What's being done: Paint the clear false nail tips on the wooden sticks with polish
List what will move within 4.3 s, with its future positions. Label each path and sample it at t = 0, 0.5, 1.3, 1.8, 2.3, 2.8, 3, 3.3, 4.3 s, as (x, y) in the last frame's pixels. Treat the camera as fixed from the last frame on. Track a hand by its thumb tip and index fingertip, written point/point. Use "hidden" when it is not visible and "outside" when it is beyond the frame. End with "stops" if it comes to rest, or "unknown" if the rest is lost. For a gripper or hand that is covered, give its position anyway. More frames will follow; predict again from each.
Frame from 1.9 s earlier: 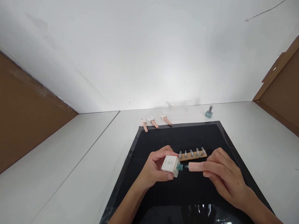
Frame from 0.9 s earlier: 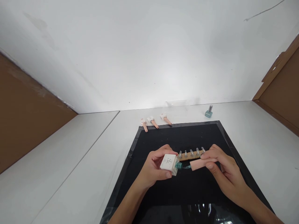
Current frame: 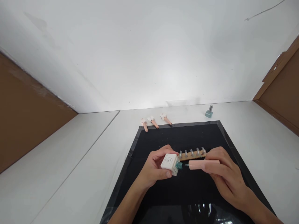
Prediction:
white square nail polish bottle: (171, 164) (171, 164) (169, 156) (169, 149) (167, 149) stops
pink polish brush cap: (201, 165) (201, 165) (205, 162) (216, 137) (217, 135) (216, 135) (207, 141) (202, 141) (203, 166)
wooden holder with clear nail tips: (192, 154) (192, 154) (192, 154) (192, 154) (193, 158) (188, 161) (191, 159) (183, 160) (164, 172)
left hand: (173, 175)/(179, 156) (174, 176)/(179, 156) (175, 163)/(175, 150) (172, 151)/(171, 146) (178, 164)/(179, 138) (175, 159)/(171, 133) (174, 158)/(168, 134) (177, 159)/(171, 136) (187, 181)/(185, 179)
right hand: (210, 164)/(197, 168) (210, 165)/(195, 169) (213, 159)/(205, 160) (214, 134)/(216, 136) (214, 136)/(217, 133) (211, 142)/(215, 133) (204, 144)/(208, 138) (201, 142)/(201, 138) (207, 161)/(204, 168)

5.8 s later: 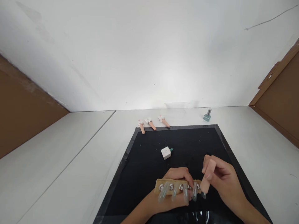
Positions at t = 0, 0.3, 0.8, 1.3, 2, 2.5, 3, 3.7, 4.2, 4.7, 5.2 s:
pink polish brush cap: (208, 176) (212, 174) (213, 180) (209, 187) (208, 182) (207, 186) (211, 187) (209, 187) (212, 183) (210, 176) (208, 181)
left hand: (198, 197)/(192, 196) (189, 199)/(186, 190) (192, 201)/(187, 193) (192, 205)/(187, 193) (197, 204)/(187, 194) (195, 197)/(188, 194) (194, 205)/(185, 194) (189, 211)/(185, 195) (188, 208)/(184, 192) (191, 210)/(184, 193) (193, 199)/(186, 196)
right hand: (203, 172)/(206, 183) (218, 170)/(208, 174) (216, 185)/(206, 182) (212, 191)/(204, 185) (205, 182)/(204, 185) (206, 192)/(206, 189) (212, 192)/(204, 186) (211, 191)/(204, 184) (212, 187)/(204, 182) (209, 179)/(204, 178) (205, 179)/(205, 183)

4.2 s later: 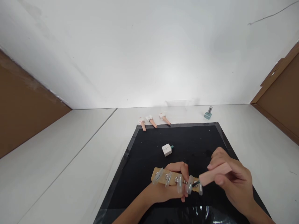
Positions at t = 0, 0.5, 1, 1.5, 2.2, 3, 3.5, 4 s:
pink polish brush cap: (214, 174) (212, 168) (210, 173) (210, 173) (209, 168) (213, 170) (211, 168) (210, 170)
left hand: (189, 199)/(185, 185) (192, 201)/(185, 186) (194, 192)/(187, 189) (194, 190)/(188, 189) (190, 199)/(185, 186) (189, 193)/(183, 186) (187, 194)/(183, 187) (190, 199)/(184, 187)
right hand: (214, 178)/(205, 174) (210, 171)/(206, 171) (207, 171)/(207, 176) (207, 173)/(206, 175) (207, 167)/(203, 168) (214, 174)/(206, 171) (211, 171)/(205, 168) (210, 171)/(205, 170)

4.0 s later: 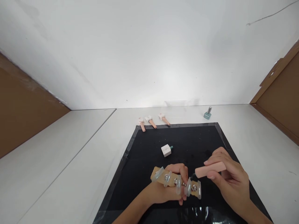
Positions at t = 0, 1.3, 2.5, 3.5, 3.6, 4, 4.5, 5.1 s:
pink polish brush cap: (209, 170) (207, 175) (212, 182) (212, 170) (215, 172) (211, 171) (209, 177) (211, 180)
left hand: (189, 199)/(183, 187) (191, 192)/(184, 185) (195, 192)/(187, 186) (193, 197)/(186, 192) (194, 197)/(186, 191) (190, 203)/(185, 190) (188, 193)/(181, 184) (183, 196)/(181, 185)
right hand: (208, 171)/(204, 170) (203, 169)/(202, 180) (201, 174)/(212, 189) (205, 163)/(210, 177) (206, 165)/(211, 179) (204, 163)/(207, 176) (206, 175)/(202, 181) (213, 183)/(203, 183)

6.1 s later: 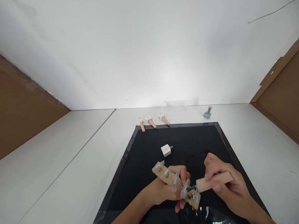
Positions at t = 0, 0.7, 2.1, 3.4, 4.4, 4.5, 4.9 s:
white square nail polish bottle: (166, 150) (166, 150) (166, 150) (164, 148) (176, 166) stops
pink polish brush cap: (212, 182) (208, 183) (226, 145) (216, 146) (206, 168) (208, 166) (211, 173)
wooden holder with clear nail tips: (176, 184) (177, 184) (194, 153) (190, 168) stops
left hand: (184, 199)/(182, 188) (186, 201)/(181, 190) (175, 159)/(172, 145) (169, 149)/(164, 144) (187, 184)/(176, 162) (186, 184)/(176, 162) (183, 181)/(179, 160)
right hand: (211, 184)/(204, 186) (208, 180)/(202, 185) (211, 158)/(224, 153) (212, 149)/(212, 156) (203, 169)/(203, 173) (206, 168)/(204, 170) (208, 174)/(209, 184)

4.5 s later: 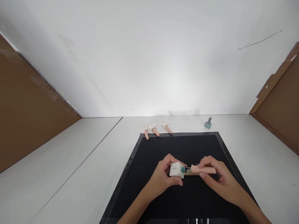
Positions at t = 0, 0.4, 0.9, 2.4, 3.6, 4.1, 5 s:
white square nail polish bottle: (177, 170) (176, 171) (177, 171) (180, 172) (177, 169) (168, 156) (167, 158)
pink polish brush cap: (202, 170) (203, 174) (203, 176) (202, 172) (202, 168) (205, 164) (209, 158)
left hand: (185, 183)/(177, 167) (182, 180)/(180, 165) (181, 178)/(181, 166) (184, 187)/(185, 167) (181, 180)/(180, 164) (173, 157)/(170, 154) (171, 178)/(174, 170)
right hand: (200, 171)/(199, 173) (202, 175)/(201, 182) (201, 175)/(199, 177) (197, 167)/(199, 176) (198, 159)/(202, 172) (202, 157)/(202, 165) (207, 152)/(205, 157)

